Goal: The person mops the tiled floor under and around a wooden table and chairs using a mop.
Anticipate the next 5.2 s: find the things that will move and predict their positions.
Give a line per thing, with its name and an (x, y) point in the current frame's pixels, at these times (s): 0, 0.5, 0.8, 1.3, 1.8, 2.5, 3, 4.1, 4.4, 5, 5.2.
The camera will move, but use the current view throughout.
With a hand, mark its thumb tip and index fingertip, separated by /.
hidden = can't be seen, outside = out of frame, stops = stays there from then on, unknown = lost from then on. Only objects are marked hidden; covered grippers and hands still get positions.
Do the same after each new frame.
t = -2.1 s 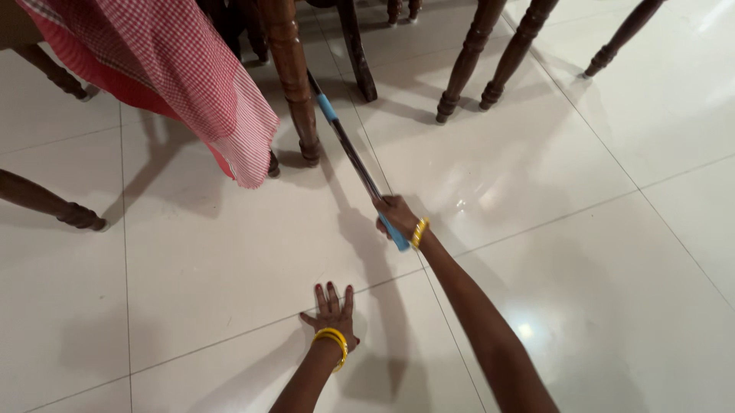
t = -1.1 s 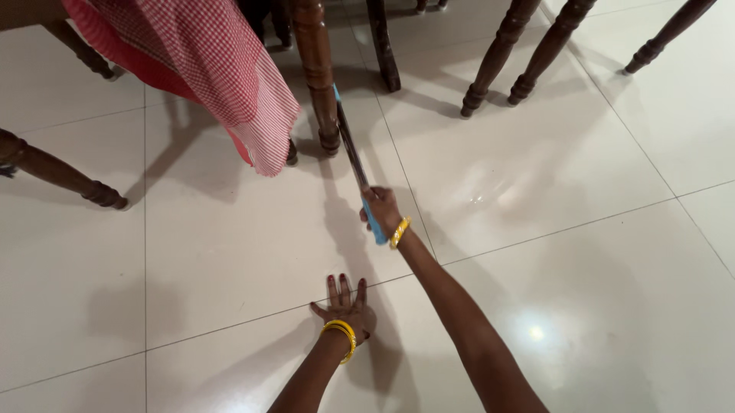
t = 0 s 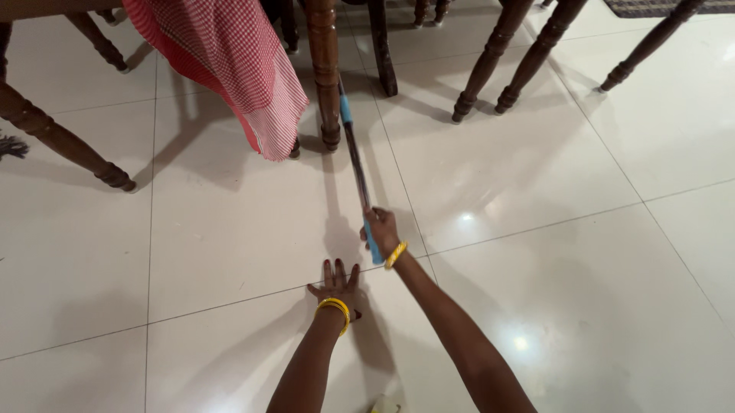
spin mop with steel and blue handle: (342, 94) (359, 151) (355, 142) (350, 172) (399, 199) (429, 237) (440, 264) (496, 254) (482, 232) (456, 191) (451, 201)
left hand: (360, 318)/(354, 265) (354, 266)/(352, 280) (378, 245)/(362, 238) (370, 261)/(339, 238) (454, 338)/(426, 304) (422, 255)/(396, 244) (466, 298)/(436, 275) (525, 298)/(494, 263) (501, 260)/(470, 244) (479, 278)/(477, 274) (471, 276)/(470, 273)
right hand: (365, 205)/(365, 212) (386, 306)/(386, 302) (373, 292)/(367, 290) (372, 346)/(357, 354) (409, 264)/(418, 272) (457, 332)/(465, 328) (463, 326)/(461, 324) (510, 326)/(506, 320) (486, 265)/(486, 265) (453, 214)/(460, 226) (465, 260)/(467, 258)

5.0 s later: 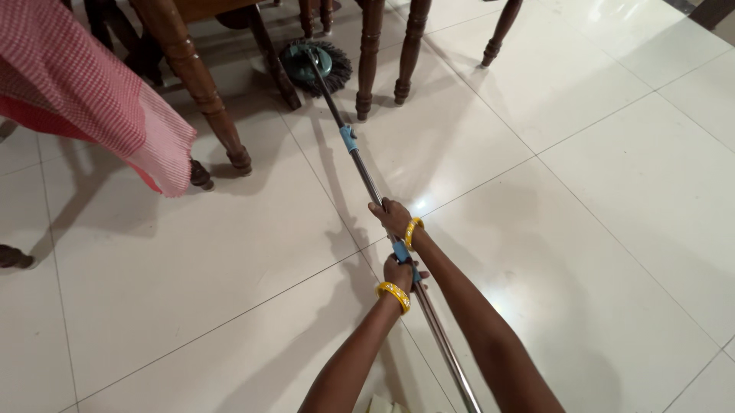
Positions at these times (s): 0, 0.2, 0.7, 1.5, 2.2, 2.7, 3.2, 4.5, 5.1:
spin mop with steel and blue handle: (369, 184) (367, 194) (385, 209) (383, 200) (384, 171) (313, 145) (320, 141) (318, 130) (324, 124)
left hand: (409, 257)/(408, 254) (404, 257)/(403, 255) (427, 271)/(419, 268) (424, 263)/(416, 260) (432, 234)/(413, 226) (363, 264)/(336, 248) (370, 272)/(341, 245) (377, 234)/(352, 219) (348, 309)/(327, 257)
right hand: (369, 205)/(381, 214) (390, 244)/(394, 242) (406, 253)/(415, 266) (438, 290)/(435, 317) (437, 240)/(435, 256) (331, 201)/(336, 218) (339, 198)/(344, 214) (383, 253)/(379, 253) (392, 239)/(391, 249)

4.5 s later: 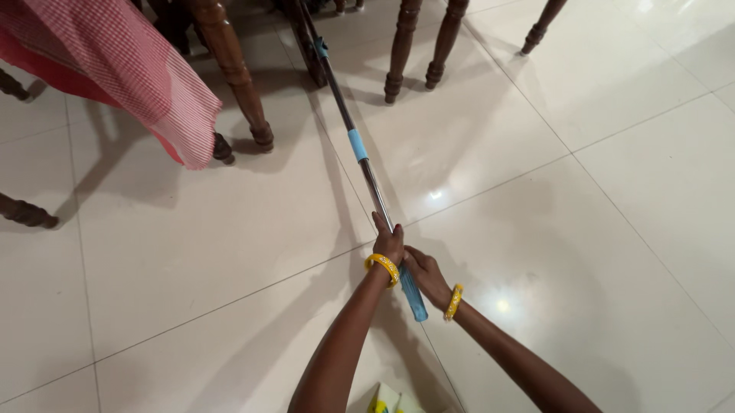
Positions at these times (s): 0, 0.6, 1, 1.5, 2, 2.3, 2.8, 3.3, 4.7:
spin mop with steel and blue handle: (346, 115) (353, 109) (326, 69) (326, 63) (311, 28) (316, 34) (340, 85) (351, 138) (385, 188)
left hand: (397, 227)/(371, 210) (361, 301)/(344, 247) (360, 303)/(347, 244) (359, 303)/(348, 244) (361, 306)/(348, 247) (361, 304)/(349, 245) (358, 299)/(348, 249) (387, 233)/(370, 230) (449, 304)/(420, 282)
right hand: (403, 248)/(398, 248) (414, 235)/(411, 245) (371, 176)/(369, 182) (374, 174)/(374, 175) (352, 122)/(358, 133) (359, 131)/(363, 140) (394, 205)/(395, 218) (408, 288)/(401, 289) (428, 232)/(423, 245)

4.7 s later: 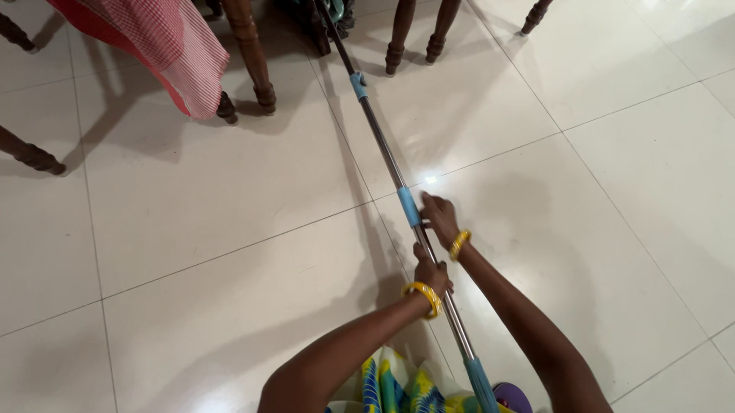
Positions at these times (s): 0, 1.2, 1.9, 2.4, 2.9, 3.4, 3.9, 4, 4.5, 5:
spin mop with steel and blue handle: (386, 151) (324, 153) (301, 181) (307, 238) (306, 217) (356, 217) (381, 218) (370, 230) (289, 219) (275, 221)
left hand: (440, 262)/(414, 242) (290, 220)/(270, 215) (285, 236)/(279, 228) (286, 327)/(280, 323) (286, 290)/(278, 305) (325, 282)/(315, 292) (352, 279)/(339, 291) (341, 301)/(331, 313) (277, 301)/(272, 317) (276, 295)/(275, 316)
right hand: (424, 191)/(419, 206) (299, 189)/(298, 196) (294, 235)/(284, 242) (280, 277)/(278, 279) (293, 219)/(295, 222) (344, 217)/(345, 219) (367, 217)/(368, 217) (355, 233)/(356, 233) (274, 225)/(276, 228) (262, 225)/(264, 228)

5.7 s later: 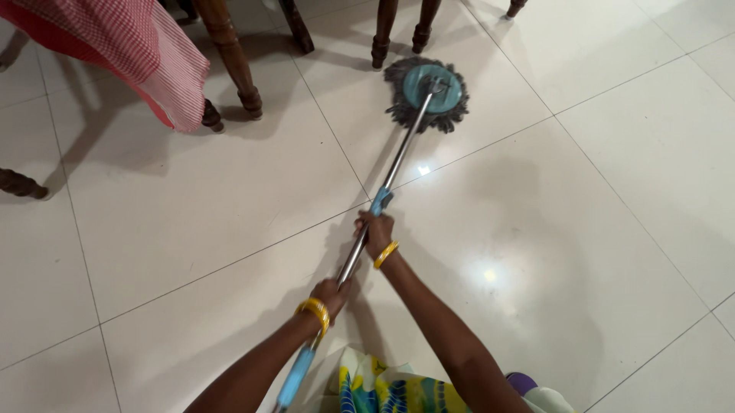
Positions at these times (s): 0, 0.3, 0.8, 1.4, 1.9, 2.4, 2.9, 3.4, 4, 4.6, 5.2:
spin mop with steel and blue handle: (373, 218) (394, 203) (344, 238) (328, 200) (315, 170) (319, 181) (377, 200) (410, 108) outside hidden outside
left hand: (350, 278)/(344, 299) (364, 259)/(354, 279) (308, 305)/(295, 303) (328, 251)/(342, 212) (262, 311)/(239, 289) (228, 326)/(209, 319) (198, 366)/(189, 375) (46, 355)/(150, 308) unknown
right hand: (360, 212)/(361, 216) (383, 197)/(386, 201) (336, 242)/(341, 245) (344, 195)/(342, 186) (341, 155)/(340, 153) (334, 155)/(338, 157) (376, 167)/(385, 162) (367, 204)/(353, 143) (428, 174)/(411, 83) outside outside

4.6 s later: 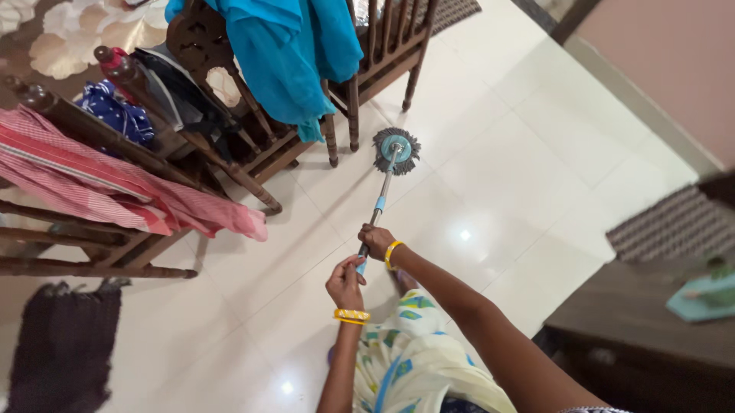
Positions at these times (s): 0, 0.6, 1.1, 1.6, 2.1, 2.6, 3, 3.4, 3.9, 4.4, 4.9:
spin mop with steel and blue handle: (384, 193) (413, 136) (383, 214) (337, 321) (367, 237) (457, 130) (432, 162) (372, 276) outside (346, 335) (399, 201)
left hand: (351, 262)/(356, 257) (382, 182)/(392, 185) (366, 292)/(379, 292) outside (330, 348)/(337, 349) (436, 170)/(444, 177) (405, 208)/(418, 210) (390, 394)/(404, 384) outside outside (376, 269)/(384, 268)
right hand: (366, 245)/(364, 242) (397, 185)/(389, 169) (377, 260)/(369, 258) (357, 371)/(343, 365) (354, 293)/(354, 288) (440, 169)/(439, 166) (414, 202)/(414, 201) (383, 313)/(381, 313) outside (363, 367)/(362, 361) (386, 244)/(390, 239)

